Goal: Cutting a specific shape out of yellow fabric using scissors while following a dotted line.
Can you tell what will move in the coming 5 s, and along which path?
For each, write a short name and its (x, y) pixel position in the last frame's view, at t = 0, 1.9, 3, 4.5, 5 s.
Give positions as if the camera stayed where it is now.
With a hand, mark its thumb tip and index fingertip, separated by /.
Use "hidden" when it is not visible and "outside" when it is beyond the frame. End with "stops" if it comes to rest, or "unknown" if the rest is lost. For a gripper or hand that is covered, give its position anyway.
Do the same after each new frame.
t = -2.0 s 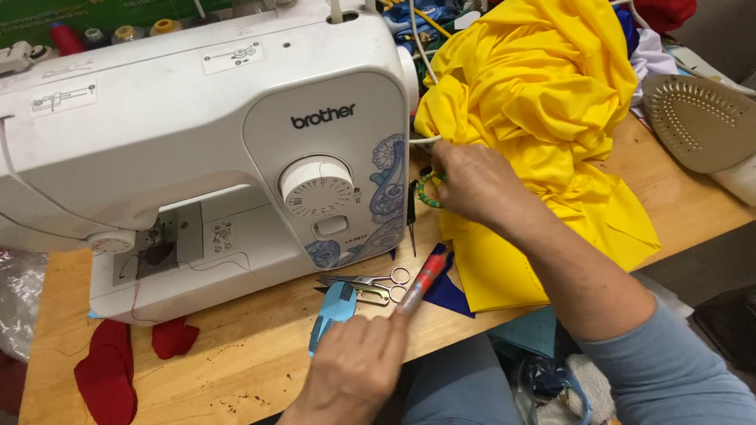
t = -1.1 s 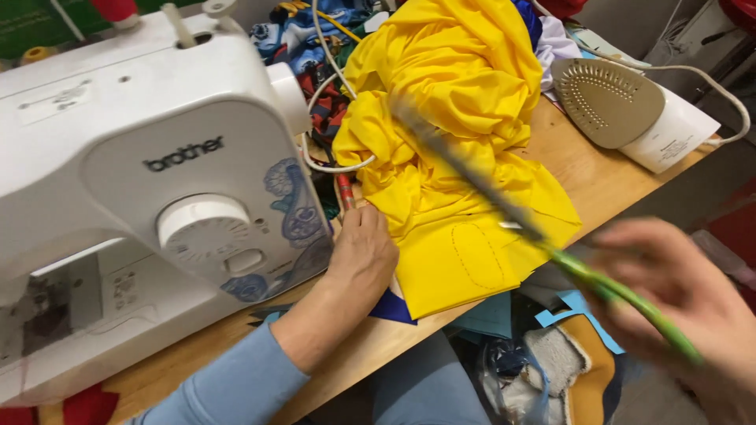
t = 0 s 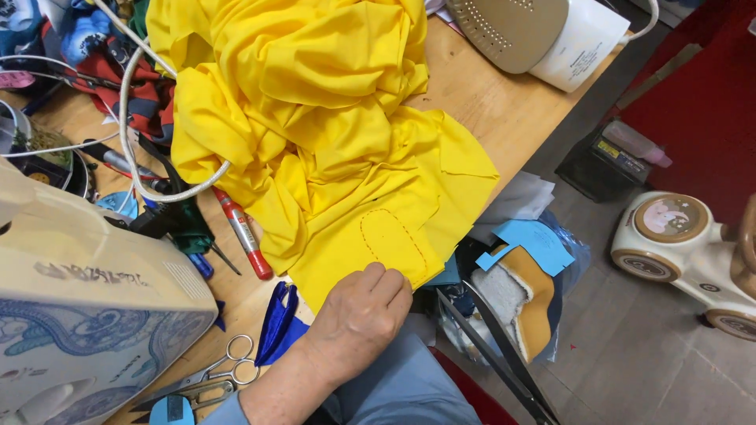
large scissors with green-yellow handles: (529, 399) (539, 400) (506, 351) (494, 323) (505, 313)
left hand: (399, 290)/(407, 289) (428, 268)/(427, 280) (431, 273)/(425, 279) (422, 268)/(419, 279) (426, 272)/(423, 279)
right hand: (585, 421)/(568, 390) outside/(540, 424) (514, 378)/(503, 383) (490, 346)/(493, 364) (508, 337)/(514, 352)

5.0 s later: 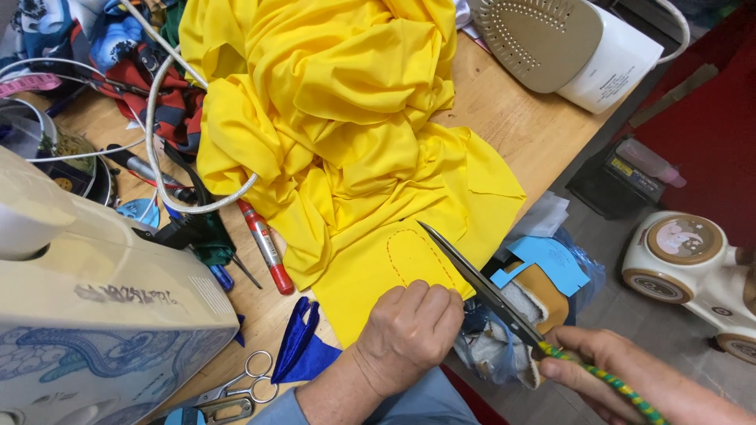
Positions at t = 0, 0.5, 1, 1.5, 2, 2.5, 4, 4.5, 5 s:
large scissors with green-yellow handles: (532, 338) (584, 264) (587, 232) (519, 202) (508, 188) (506, 187) hidden hidden outside
left hand: (456, 294)/(454, 301) (449, 288)/(449, 278) (429, 286)/(433, 289) (426, 286)/(428, 292) (430, 295)/(428, 303) (424, 290)/(426, 303) (381, 334)/(380, 356) (391, 338)/(387, 343) (381, 337)/(383, 346)
right hand: (536, 363)/(540, 379) (631, 276)/(603, 289) (655, 240)/(612, 243) (571, 193)/(541, 218) (558, 188)/(528, 199) (554, 186)/(532, 194) unknown

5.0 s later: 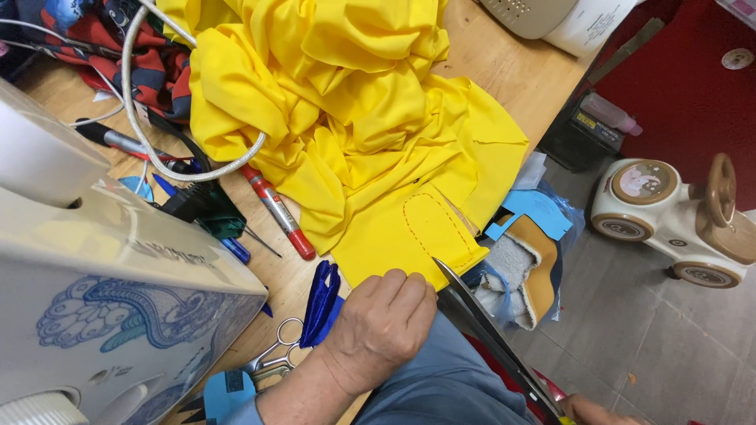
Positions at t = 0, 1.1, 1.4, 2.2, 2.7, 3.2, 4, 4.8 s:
large scissors with green-yellow handles: (541, 399) (529, 395) (520, 389) (506, 375) (496, 358) (486, 345) (519, 368) (585, 248)
small yellow fabric piece with dotted outline: hidden hidden hidden hidden hidden hidden (456, 228) (470, 256)
left hand: (425, 285)/(427, 294) (429, 286)/(430, 296) (431, 288)/(431, 296) (434, 291)/(434, 294) (436, 290)/(435, 293) (432, 285)/(433, 290) (402, 267)/(398, 271) (472, 286)/(473, 278)
right hand: (549, 421)/(557, 408) outside/(541, 421) outside/(531, 400) (511, 404)/(498, 388) (495, 383)/(484, 378) (487, 367)/(479, 367) (547, 392)/(516, 382) (641, 279)/(601, 252)

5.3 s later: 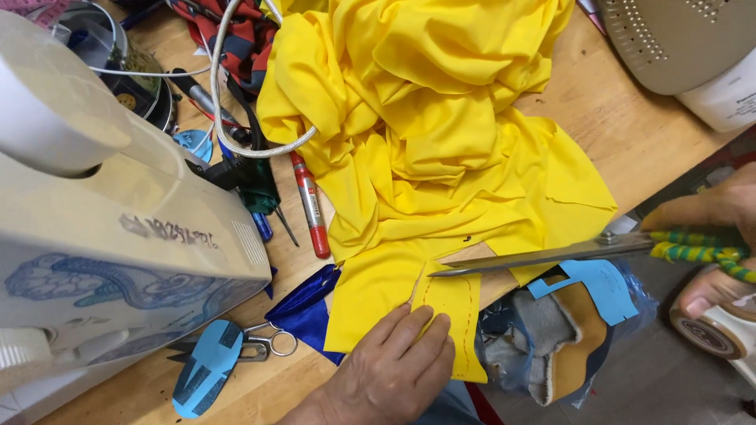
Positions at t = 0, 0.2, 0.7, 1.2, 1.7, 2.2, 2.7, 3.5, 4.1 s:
large scissors with green-yellow handles: (612, 246) (601, 237) (598, 219) (631, 200) (558, 221) (505, 71) (569, 27) (649, 253) (603, 329)
large crumpled yellow fabric: (425, 118) (425, 118) (425, 118) (425, 118) (424, 93) (413, 9) (424, 26) (426, 72) (410, 88)
small yellow fabric piece with dotted outline: (449, 319) (446, 319) (441, 322) (427, 339) (393, 361) (401, 320) (404, 311) (401, 313) (404, 307)
left hand: (446, 353)/(449, 348) (444, 354)/(448, 349) (441, 355)/(439, 352) (414, 375)/(416, 373) (374, 417)/(379, 409) (381, 380)/(388, 376) (430, 418)/(409, 349) (428, 78)/(439, 64) (390, 377)/(406, 345)
right hand: (680, 316)/(647, 225) (665, 309)/(635, 220) (663, 272)/(624, 201) (701, 252)/(668, 182) (598, 269)/(586, 235) (470, 79)/(497, 74) (557, 84)/(545, 12) (673, 328)/(674, 255) (615, 382)/(596, 348)

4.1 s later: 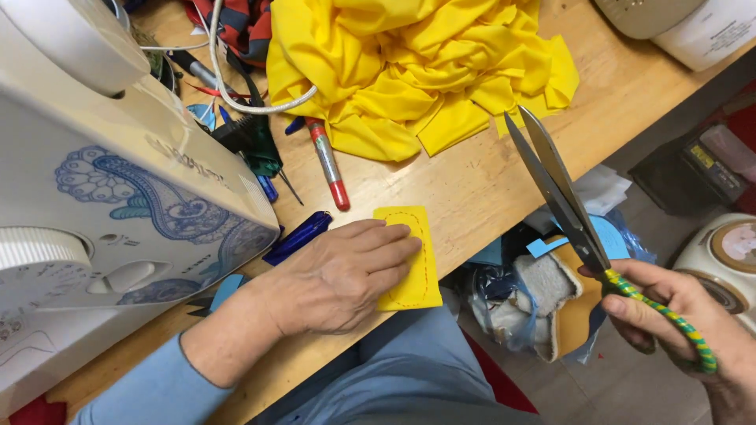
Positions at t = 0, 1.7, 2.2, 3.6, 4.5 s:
large scissors with green-yellow handles: (593, 257) (547, 405) (559, 373) (553, 376) outside
small yellow fabric piece with dotted outline: (406, 257) (420, 221) (424, 222) (429, 220) (438, 231)
left hand: (394, 290)/(407, 266) (443, 230)/(447, 232) (443, 226)/(445, 228) (438, 209)/(435, 192) (460, 259)/(476, 237)
right hand: (606, 303)/(588, 278) outside/(551, 424) (553, 410)/(571, 400) (564, 416)/(555, 409) outside

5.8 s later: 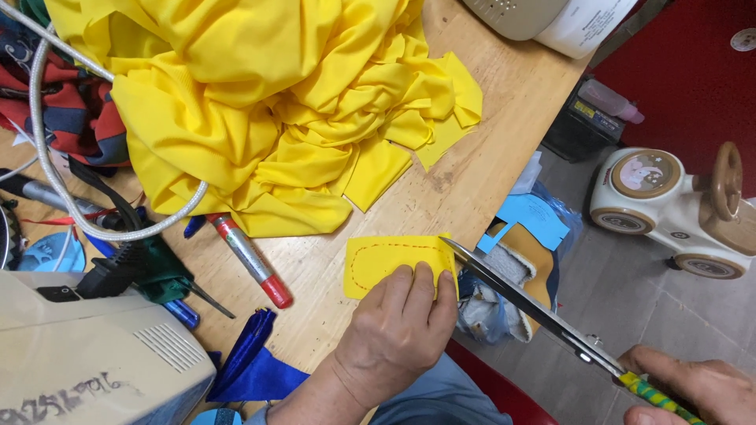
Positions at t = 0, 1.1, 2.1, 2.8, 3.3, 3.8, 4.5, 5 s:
large scissors with green-yellow handles: (591, 352) (570, 362) (583, 351) (576, 325) (574, 318) (579, 303) (565, 285) (565, 281)
right hand: (610, 401)/(622, 391) (601, 398)/(592, 413) (613, 389)/(615, 401) (617, 354)/(597, 359) (605, 350)/(593, 349) (618, 336)/(600, 329) (613, 324)/(593, 306) (610, 320)/(588, 293)

